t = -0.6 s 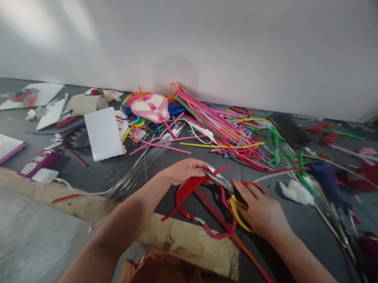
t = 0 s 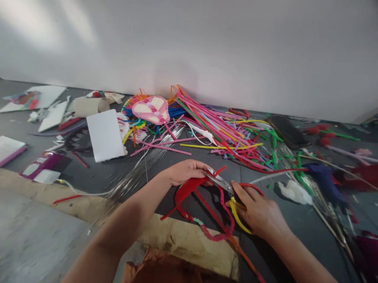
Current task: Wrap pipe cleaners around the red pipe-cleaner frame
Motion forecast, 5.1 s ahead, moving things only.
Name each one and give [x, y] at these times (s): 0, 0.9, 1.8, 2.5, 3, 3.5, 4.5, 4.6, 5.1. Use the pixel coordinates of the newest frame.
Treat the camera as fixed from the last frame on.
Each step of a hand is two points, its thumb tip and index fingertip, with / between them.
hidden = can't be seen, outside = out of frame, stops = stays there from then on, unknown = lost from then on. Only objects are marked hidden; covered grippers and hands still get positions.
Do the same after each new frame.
red and pink pipe-cleaner frame: [207, 207] [207, 207] [225, 224] [223, 215] [224, 215] [225, 216] [224, 187] [222, 190] [228, 209]
scissors with red and yellow handles: [234, 193] [247, 184] [258, 185] stops
left hand: [210, 176]/[216, 173] [210, 177]/[214, 175] [240, 192]/[239, 193] [240, 189]/[238, 190] [239, 190]/[238, 190] [241, 191]/[239, 192] [212, 167]/[209, 163] [213, 168]/[209, 166] [218, 174]/[212, 173]
right hand: [233, 199]/[231, 182] [250, 192]/[250, 174] [245, 194]/[241, 202] [245, 189]/[245, 203] [246, 191]/[246, 203] [245, 190]/[243, 201] [260, 177]/[250, 182] [261, 177]/[248, 179] [242, 187]/[235, 183]

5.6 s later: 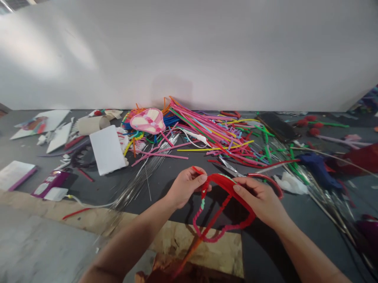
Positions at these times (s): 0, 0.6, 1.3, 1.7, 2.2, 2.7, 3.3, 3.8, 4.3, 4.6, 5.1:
red and pink pipe-cleaner frame: [222, 207] [221, 213] [219, 216] [220, 214] [222, 217] [220, 218] [221, 208] [204, 191] [185, 181] [195, 181] [202, 188]
left hand: [208, 176]/[204, 177] [210, 187]/[212, 188] [211, 189]/[211, 192] [211, 187]/[209, 191] [213, 186]/[211, 188] [212, 188]/[208, 189] [209, 183]/[211, 187] [194, 173]/[198, 174] [189, 160]/[190, 158] [208, 162]/[205, 161] [223, 171]/[219, 169]
right hand: [233, 185]/[229, 182] [217, 181]/[208, 178] [207, 184]/[207, 190] [211, 176]/[206, 175] [222, 190]/[217, 182] [222, 190]/[215, 183] [239, 180]/[234, 175] [247, 188]/[246, 173] unknown

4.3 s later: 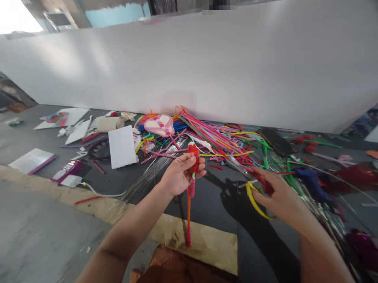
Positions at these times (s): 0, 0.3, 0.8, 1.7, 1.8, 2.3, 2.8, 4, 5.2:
red and pink pipe-cleaner frame: [192, 176] [201, 177] [206, 184] [198, 189] [198, 188] [202, 188] [213, 192] [218, 196] [220, 194]
scissors with red and yellow handles: [239, 181] [237, 179] [237, 180] [232, 181] [239, 178] [242, 185] stops
left hand: [197, 158]/[198, 157] [213, 161]/[211, 161] [225, 171]/[221, 170] [216, 174]/[214, 171] [214, 175]/[212, 172] [204, 167]/[204, 171] [203, 169]/[205, 173] [204, 171]/[202, 174] [207, 181]/[210, 185]

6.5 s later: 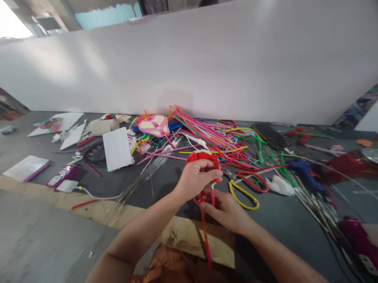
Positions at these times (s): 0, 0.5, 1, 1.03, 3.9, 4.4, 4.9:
red and pink pipe-cleaner frame: [203, 182] [199, 185] [195, 192] [195, 192] [192, 192] [194, 194] [201, 201]
left hand: [223, 171]/[218, 171] [201, 167]/[196, 149] [194, 169]/[194, 164] [193, 170]/[194, 164] [187, 168]/[190, 169] [189, 174]/[192, 167] [199, 176]/[202, 171]
right hand: [201, 205]/[202, 203] [202, 201]/[200, 202] [236, 187]/[236, 179] [238, 187]/[237, 178] unknown

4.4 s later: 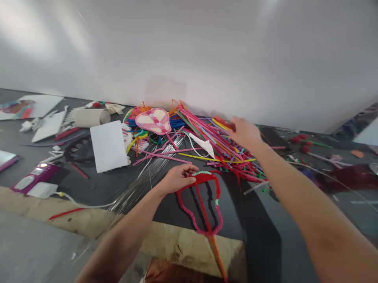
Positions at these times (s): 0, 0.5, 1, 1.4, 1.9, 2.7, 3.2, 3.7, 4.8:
red and pink pipe-cleaner frame: [201, 202] [211, 212] [226, 216] [222, 213] [218, 212] [218, 220] [217, 221] [217, 221] [225, 213]
left hand: [195, 179]/[198, 171] [210, 185]/[211, 178] [232, 189]/[227, 187] [222, 197]/[219, 181] [218, 192]/[216, 183] [222, 197]/[221, 196] [217, 198]/[222, 190] [217, 197]/[221, 186] [222, 192]/[220, 179]
right hand: [230, 131]/[229, 127] [224, 189]/[223, 170] [229, 191]/[222, 180] [229, 193]/[227, 175] [229, 193]/[226, 177] [226, 195]/[222, 184] [224, 199]/[218, 189] [228, 192]/[225, 196] [231, 191]/[227, 176]

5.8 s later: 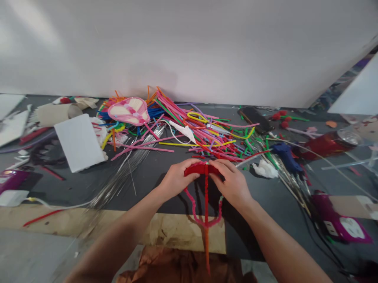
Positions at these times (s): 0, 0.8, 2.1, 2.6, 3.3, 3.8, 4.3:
red and pink pipe-cleaner frame: [206, 193] [197, 187] [196, 186] [191, 182] [192, 185] [191, 186] [188, 202]
long red pipe cleaner: [260, 153] hidden hidden [254, 158] [343, 88] [233, 164] [212, 165]
left hand: [199, 174]/[201, 162] [190, 171]/[193, 162] [191, 169]/[193, 160] [187, 164]/[187, 156] [188, 166]/[188, 156] [187, 165]/[188, 152] [195, 178]/[197, 163]
right hand: [211, 171]/[208, 161] [194, 121]/[192, 120] [214, 152]/[213, 155] [214, 158]/[212, 159] [357, 76]/[351, 86] [218, 165]/[217, 174] [190, 179]/[184, 175]

